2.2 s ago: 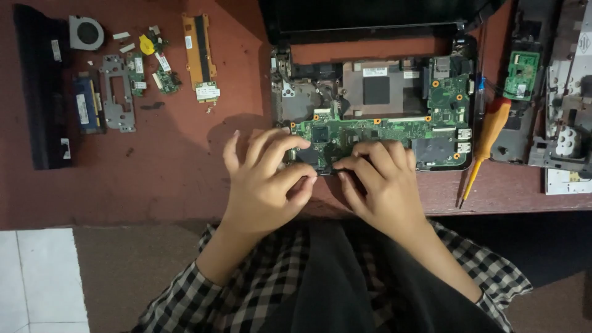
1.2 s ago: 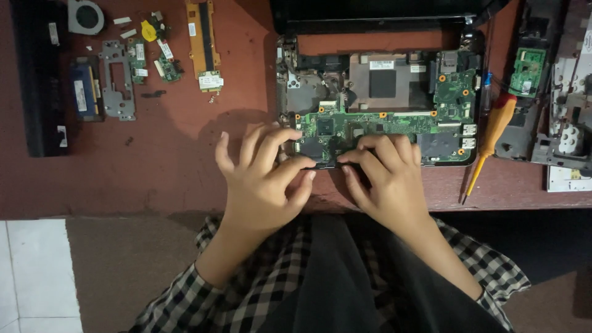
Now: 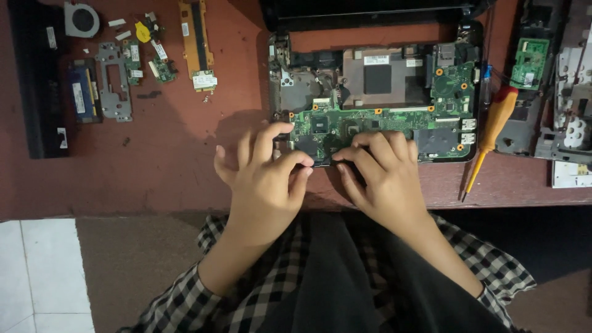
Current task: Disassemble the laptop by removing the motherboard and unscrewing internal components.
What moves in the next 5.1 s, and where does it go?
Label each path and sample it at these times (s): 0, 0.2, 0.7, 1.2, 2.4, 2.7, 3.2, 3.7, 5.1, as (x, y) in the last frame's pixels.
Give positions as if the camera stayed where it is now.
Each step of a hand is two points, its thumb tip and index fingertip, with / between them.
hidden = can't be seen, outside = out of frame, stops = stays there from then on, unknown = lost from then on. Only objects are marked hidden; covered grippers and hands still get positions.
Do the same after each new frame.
left hand: (305, 172)/(306, 172) (303, 174)/(306, 173) (308, 166)/(308, 173) (303, 161)/(305, 172) (314, 169)/(315, 178) (307, 163)/(310, 177) (313, 171)/(310, 175) (311, 166)/(313, 172) (314, 162)/(317, 170)

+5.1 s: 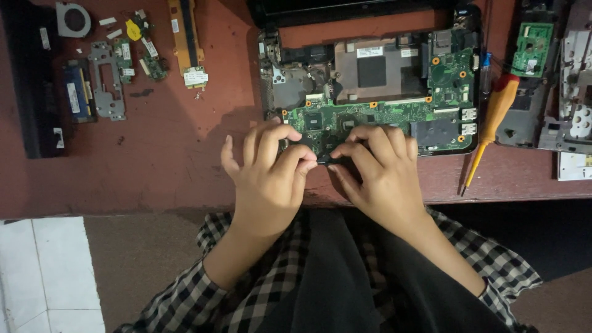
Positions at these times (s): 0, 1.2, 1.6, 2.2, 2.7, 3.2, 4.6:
small black strip: (323, 160) (144, 112) stops
left hand: (304, 157)/(308, 165) (111, 122)/(126, 128) (157, 118)/(153, 109) (336, 108)/(341, 88) (348, 189)/(299, 111) (337, 177)/(286, 121) (317, 183)/(283, 120)
right hand: (332, 162)/(337, 151) (327, 167)/(336, 152) (334, 170)/(341, 160) (559, 130)/(563, 135) (508, 132)/(513, 131) (466, 134)/(493, 113) (459, 145)/(464, 136)

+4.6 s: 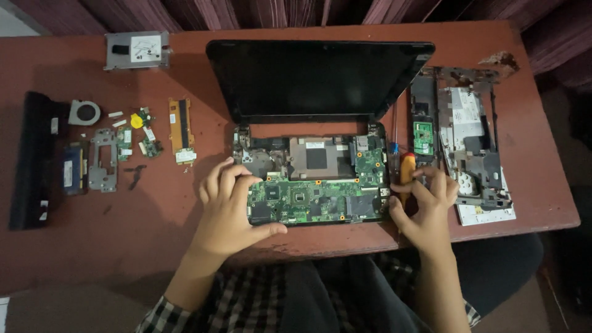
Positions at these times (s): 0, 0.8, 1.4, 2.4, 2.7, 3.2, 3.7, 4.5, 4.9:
left hand: (287, 234)/(258, 183) (285, 233)/(259, 182) (285, 234)/(259, 183) (294, 226)/(260, 181) (298, 226)/(265, 180) (288, 228)/(261, 181) (291, 224)/(259, 179) (282, 229)/(262, 177) (282, 226)/(262, 173)
right hand: (391, 198)/(393, 191) (367, 162)/(378, 138) (359, 150)/(379, 141) (400, 182)/(415, 171) (410, 177)/(421, 158) (394, 177)/(396, 161) (388, 181)/(396, 164) stops

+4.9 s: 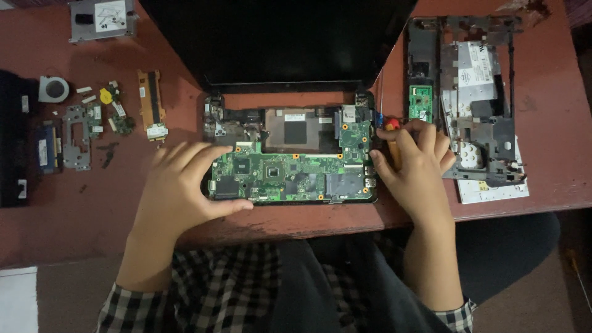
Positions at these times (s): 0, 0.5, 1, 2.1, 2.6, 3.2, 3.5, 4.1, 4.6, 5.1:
green laptop motherboard: (296, 174) (300, 172) (308, 171) (351, 179) (366, 185) (378, 159) (334, 173) (298, 172) stops
left hand: (249, 207)/(227, 150) (238, 213)/(233, 161) (255, 218)/(236, 165) (225, 198)/(219, 201) (219, 201)/(214, 173) (208, 210)/(211, 166) (181, 201)/(201, 166) (259, 219)/(203, 147) (256, 202)/(223, 153) (254, 197)/(220, 148)
right hand: (373, 154)/(381, 137) (373, 155)/(380, 137) (367, 156)/(376, 130) (341, 191)/(348, 151) (345, 193)/(358, 152) (343, 189)/(358, 148) (323, 200)/(334, 159) (358, 170)/(368, 145) (376, 161)/(386, 155) (377, 160)/(380, 159)

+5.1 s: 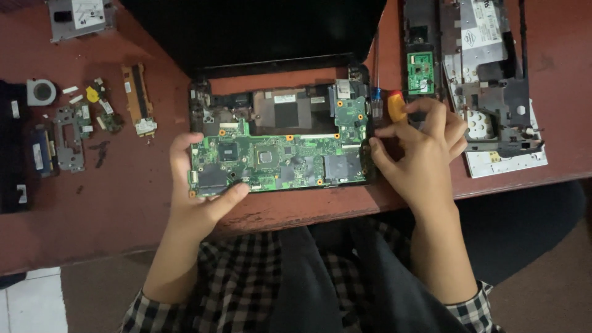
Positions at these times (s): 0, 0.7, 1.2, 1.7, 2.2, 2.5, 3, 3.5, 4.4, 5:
green laptop motherboard: (288, 157) (286, 160) (291, 151) (289, 150) (276, 153) (238, 157) (209, 154) (192, 155) (284, 202) (322, 195)
left hand: (244, 189)/(204, 140) (211, 180)/(204, 133) (209, 191)/(188, 108) (251, 177)/(223, 110) (227, 188)/(206, 128) (185, 189)/(156, 131) (144, 172)/(128, 131) (122, 180)/(106, 136) (175, 239)/(165, 238) (183, 314)/(189, 325)
right hand: (373, 140)/(376, 138) (371, 143)/(377, 137) (373, 142)/(378, 138) (373, 140)/(377, 137) (374, 140)/(377, 139) (373, 142)/(377, 139) (378, 132)/(370, 127) (350, 169)/(356, 143) (396, 267)/(405, 256) (511, 175)/(542, 155)

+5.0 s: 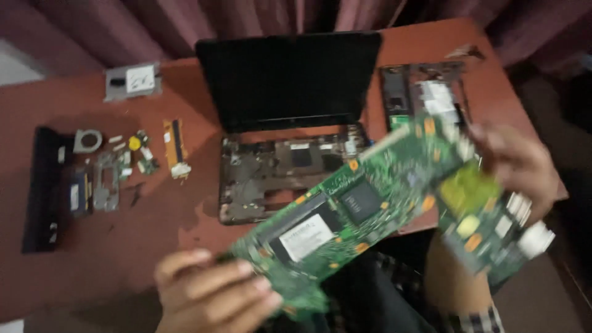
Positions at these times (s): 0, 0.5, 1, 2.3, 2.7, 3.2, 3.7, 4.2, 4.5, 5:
green laptop motherboard: (363, 203) (475, 166) (428, 196) (338, 189) (345, 203) (334, 192) (361, 175) (364, 169) (360, 172) (390, 202)
left hand: (273, 290)/(278, 298) (427, 268)/(431, 260) (423, 198)/(405, 168) (330, 205)/(290, 181) (332, 212)/(321, 195) (311, 208)/(317, 187) (326, 216)/(318, 168) (290, 195)/(286, 223) (311, 201)/(311, 202) (404, 272)/(406, 261)
right hand: (482, 190)/(499, 175) (508, 174)/(509, 176) (439, 178)/(454, 176) (406, 193)/(404, 181) (414, 193)/(399, 163) (412, 189)/(388, 162) (418, 166)/(415, 170) (423, 160)/(420, 166) (408, 154)/(403, 160) (426, 147)/(369, 128)

